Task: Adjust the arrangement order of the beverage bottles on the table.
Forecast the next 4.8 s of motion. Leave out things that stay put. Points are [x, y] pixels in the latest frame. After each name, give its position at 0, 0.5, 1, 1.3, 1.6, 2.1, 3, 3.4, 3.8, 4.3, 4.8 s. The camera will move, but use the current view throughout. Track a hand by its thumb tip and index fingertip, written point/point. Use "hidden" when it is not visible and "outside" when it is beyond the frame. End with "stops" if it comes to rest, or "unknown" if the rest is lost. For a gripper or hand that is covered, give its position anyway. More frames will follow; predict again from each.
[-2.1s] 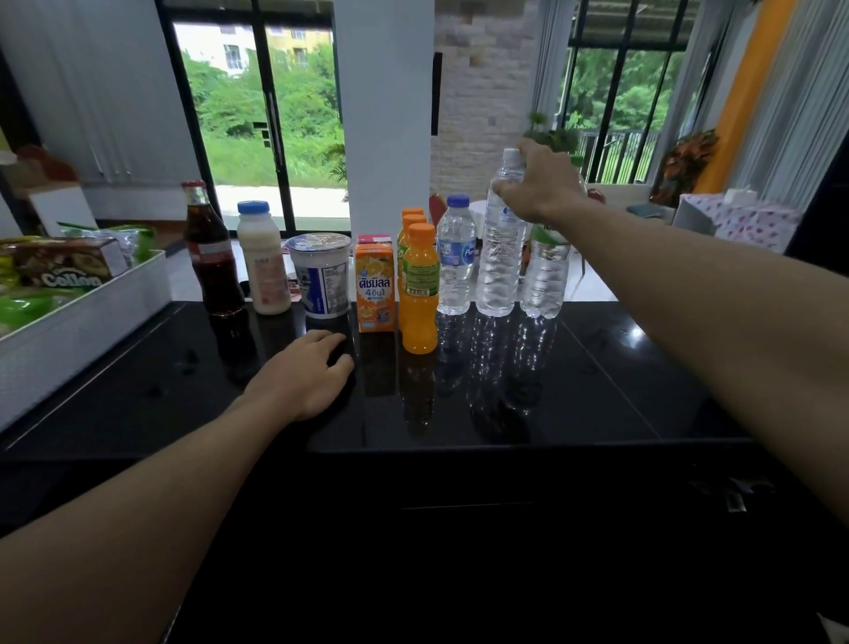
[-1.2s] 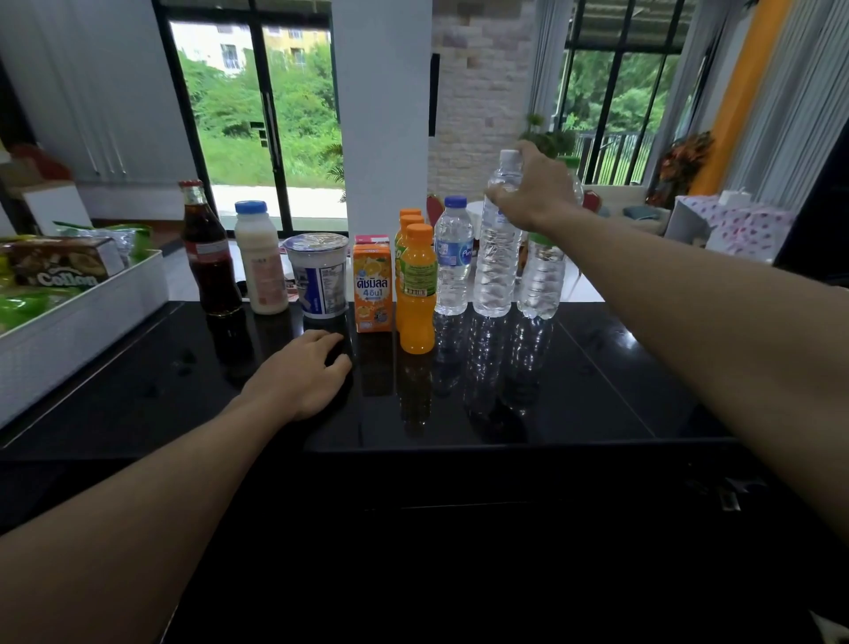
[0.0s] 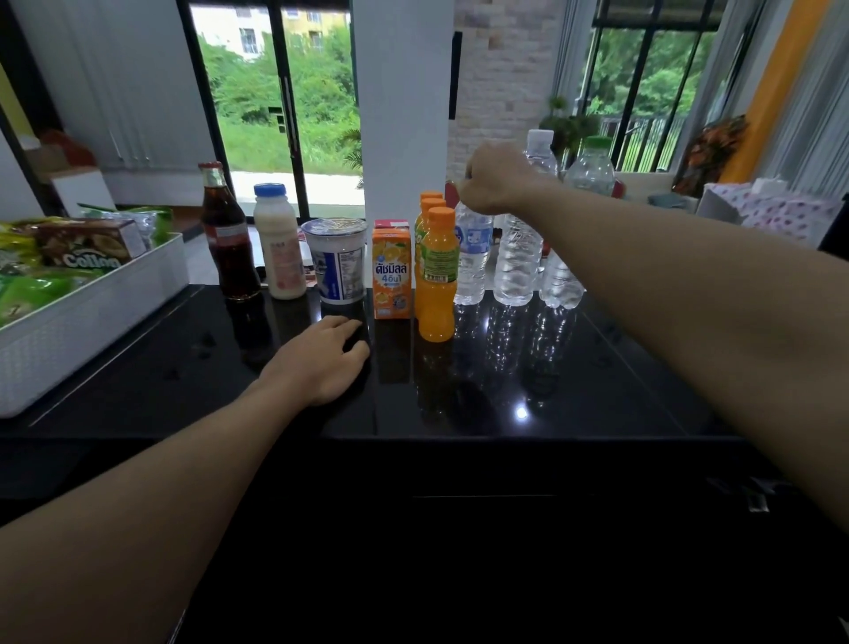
right hand: [461, 182]/[478, 196] [483, 186]/[473, 178] [466, 186]/[472, 179] [468, 187]/[474, 184] [476, 184]/[477, 180] [478, 186]/[475, 183] [479, 185]/[480, 182] [481, 187]/[479, 186] [491, 186]/[490, 185] [476, 191]/[478, 186] [454, 173]/[455, 166]

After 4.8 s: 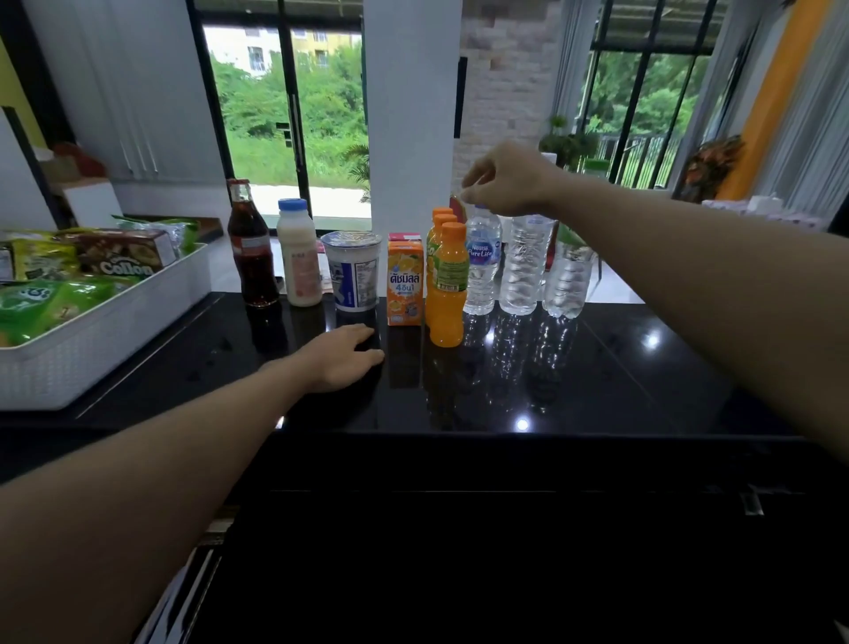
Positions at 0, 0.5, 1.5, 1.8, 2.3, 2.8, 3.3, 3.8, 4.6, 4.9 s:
right hand: [466, 191]/[466, 185] [441, 215]/[445, 216] [430, 217]/[457, 225] [423, 205]/[455, 220] [436, 227]/[454, 224] [435, 237]/[461, 229] [428, 221]/[466, 226] [437, 217]/[456, 221] [439, 234]/[460, 225] [437, 232]/[461, 227]

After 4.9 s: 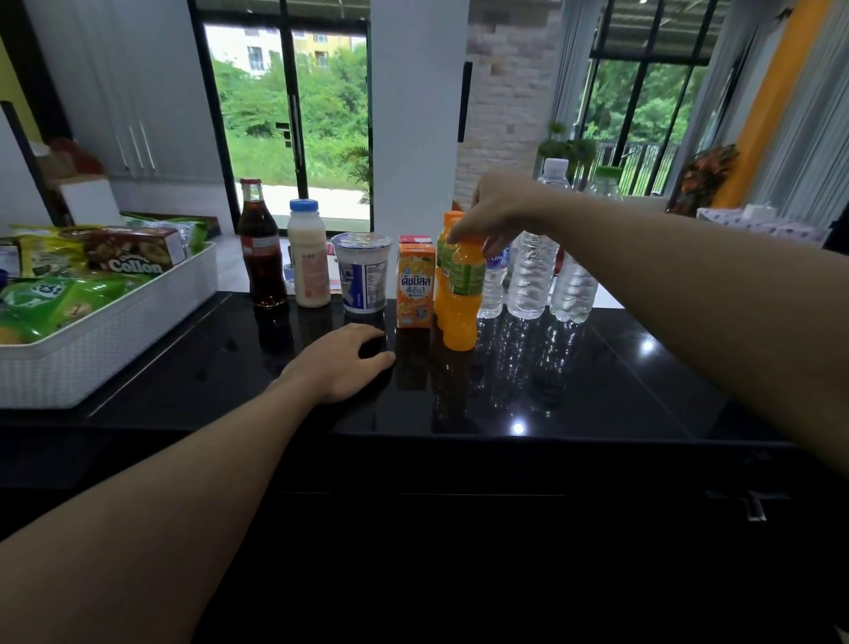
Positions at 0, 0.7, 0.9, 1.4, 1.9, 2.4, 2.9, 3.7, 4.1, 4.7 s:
orange drink carton: [415, 285] [415, 285] [413, 288] [412, 288] [401, 292] [408, 291] [413, 289] [411, 288] [396, 291] [396, 291]
left hand: [393, 352]/[380, 330] [303, 350]/[293, 326] [305, 348]/[293, 327] [304, 347]/[296, 325] [305, 348]/[295, 324] [305, 347]/[295, 324] [305, 347]/[295, 324] [304, 349]/[295, 325] [296, 347]/[293, 325] [277, 332]/[285, 312]
right hand: [450, 235]/[473, 231] [400, 225]/[423, 214] [395, 245]/[414, 227] [396, 249]/[414, 238] [376, 252]/[395, 244] [406, 258]/[401, 244] [419, 267]/[396, 244] [413, 261]/[389, 235] [377, 253]/[371, 227] [349, 260]/[350, 232]

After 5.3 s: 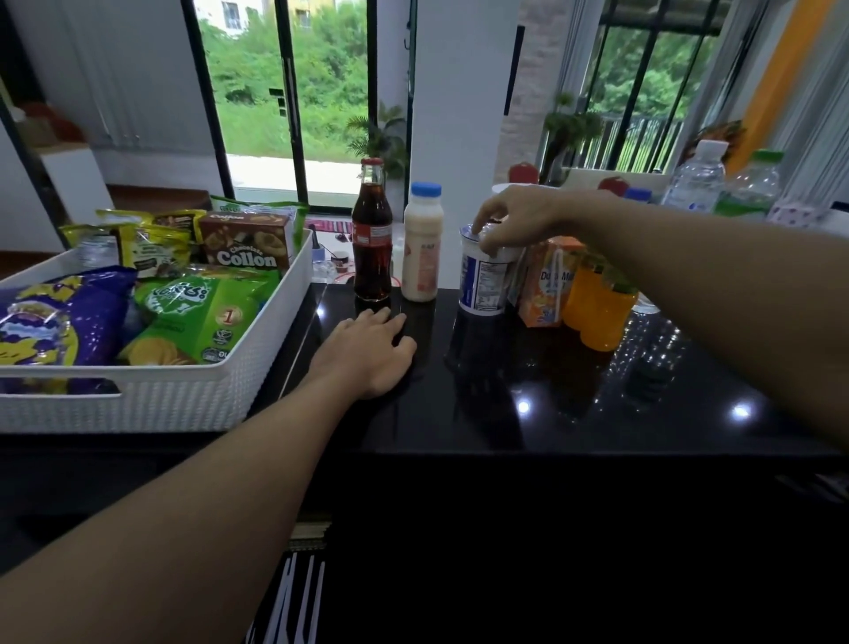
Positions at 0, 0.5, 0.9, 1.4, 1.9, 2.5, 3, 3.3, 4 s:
left hand: [408, 332]/[401, 306] [410, 332]/[401, 306] [410, 332]/[401, 307] [410, 332]/[400, 307] [410, 332]/[400, 308] [414, 334]/[401, 306] [397, 314]/[393, 305] [407, 257]/[398, 245] [445, 193]/[427, 183]
right hand: [481, 246]/[470, 230] [460, 236]/[471, 231] [462, 240]/[461, 227] [471, 242]/[467, 228] [477, 245]/[463, 226] [484, 245]/[466, 226] [461, 259]/[462, 225] [454, 366]/[457, 326] [453, 365]/[450, 333]

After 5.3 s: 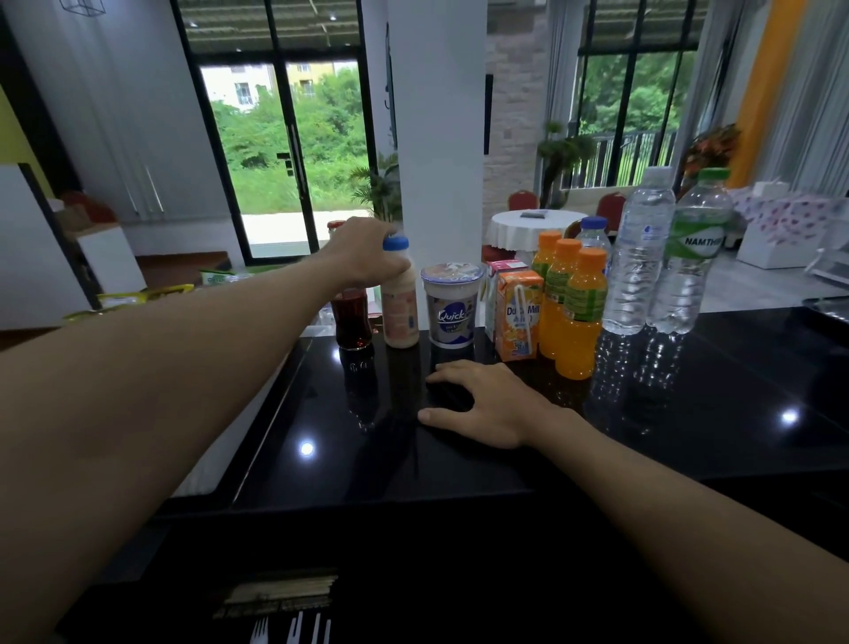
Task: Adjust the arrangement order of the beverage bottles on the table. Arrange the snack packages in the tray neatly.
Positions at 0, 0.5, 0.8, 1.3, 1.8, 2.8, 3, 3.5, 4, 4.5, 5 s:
left hand: [402, 257]/[386, 244] [337, 249]/[309, 221] [350, 252]/[334, 237] [356, 254]/[344, 249] [359, 258]/[347, 247] [361, 261]/[355, 256] [359, 261]/[353, 259] [356, 263]/[352, 254] [357, 263]/[349, 258] [361, 304]/[337, 270] [336, 339]/[320, 301]
right hand: [420, 410]/[425, 376] [401, 410]/[412, 375] [401, 406]/[411, 373] [399, 405]/[410, 373] [399, 405]/[410, 373] [399, 405]/[411, 373] [399, 405]/[410, 372] [399, 409]/[412, 363] [399, 408]/[412, 363] [400, 410]/[416, 368] [386, 376]/[403, 336]

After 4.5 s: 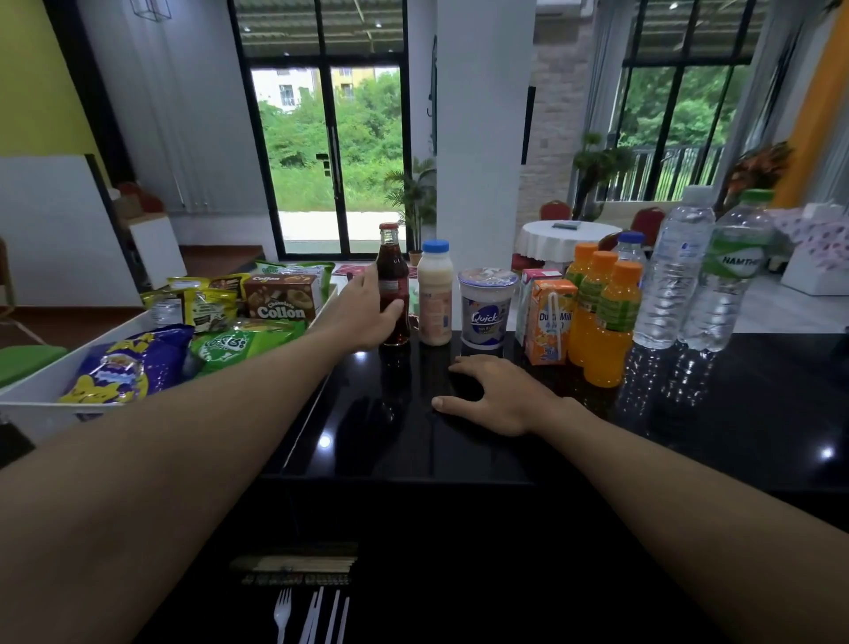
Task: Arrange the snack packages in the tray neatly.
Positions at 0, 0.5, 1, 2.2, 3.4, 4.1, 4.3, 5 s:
green chip bag: [236, 348] [236, 348] [236, 348] [197, 359] [177, 358] [188, 325] [165, 330] [177, 350]
purple snack bag: [129, 367] [129, 367] [129, 367] [157, 369] [154, 362] [127, 342] [120, 332] [131, 330]
left hand: [402, 301]/[381, 268] [381, 330]/[368, 295] [233, 341]/[218, 312] [141, 348]/[151, 331] [139, 333]/[132, 296] [124, 311]/[106, 282] [129, 298]/[96, 265] [128, 292]/[120, 258]
right hand: [433, 401]/[448, 365] [426, 367]/[440, 333] [347, 366]/[361, 321] [234, 357]/[251, 311] [198, 311]/[218, 323] [212, 294]/[209, 252] [211, 301]/[207, 259] [266, 333]/[225, 303]

